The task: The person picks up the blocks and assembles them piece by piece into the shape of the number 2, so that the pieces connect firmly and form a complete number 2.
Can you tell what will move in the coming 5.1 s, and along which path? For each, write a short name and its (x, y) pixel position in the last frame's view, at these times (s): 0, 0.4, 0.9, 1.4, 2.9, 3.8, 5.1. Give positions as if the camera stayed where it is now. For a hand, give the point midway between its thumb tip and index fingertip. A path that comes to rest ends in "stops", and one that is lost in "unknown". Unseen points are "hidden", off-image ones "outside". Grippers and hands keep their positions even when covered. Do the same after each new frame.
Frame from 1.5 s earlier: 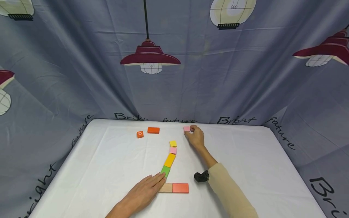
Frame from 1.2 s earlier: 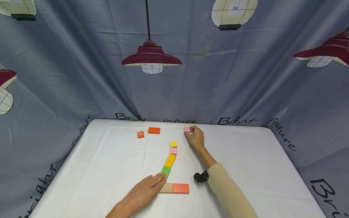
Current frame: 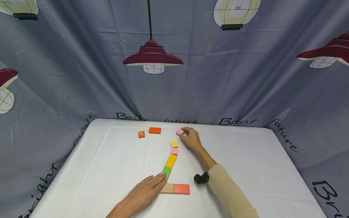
small pink square block: (181, 131) (175, 134) (173, 137) (172, 138) (170, 139) stops
right hand: (184, 133) (179, 135) (178, 137) (177, 137) (175, 138) (176, 135) unknown

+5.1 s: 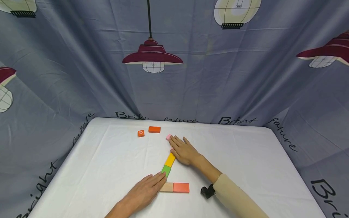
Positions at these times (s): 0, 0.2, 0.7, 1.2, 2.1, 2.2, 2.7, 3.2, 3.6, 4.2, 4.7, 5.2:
orange rectangular block: (154, 129) (154, 129) (154, 129) (154, 129) (155, 129) (154, 129) (157, 131) (159, 134) stops
left hand: (166, 185) (167, 185) (166, 173) (159, 139) (159, 130) (159, 130) (161, 131) (164, 134) stops

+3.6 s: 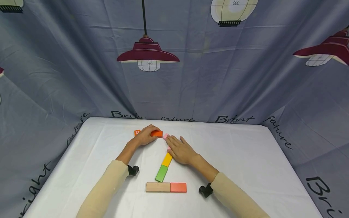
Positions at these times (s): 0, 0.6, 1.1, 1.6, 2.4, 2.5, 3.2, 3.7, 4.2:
small orange block with white mark: (137, 133) (137, 133) (137, 133) (137, 133) (137, 133) (138, 133) (145, 134) (147, 134) hidden
left hand: (161, 134) (162, 134) (162, 134) (161, 133) (141, 133) (141, 133) (148, 134) (150, 134) unknown

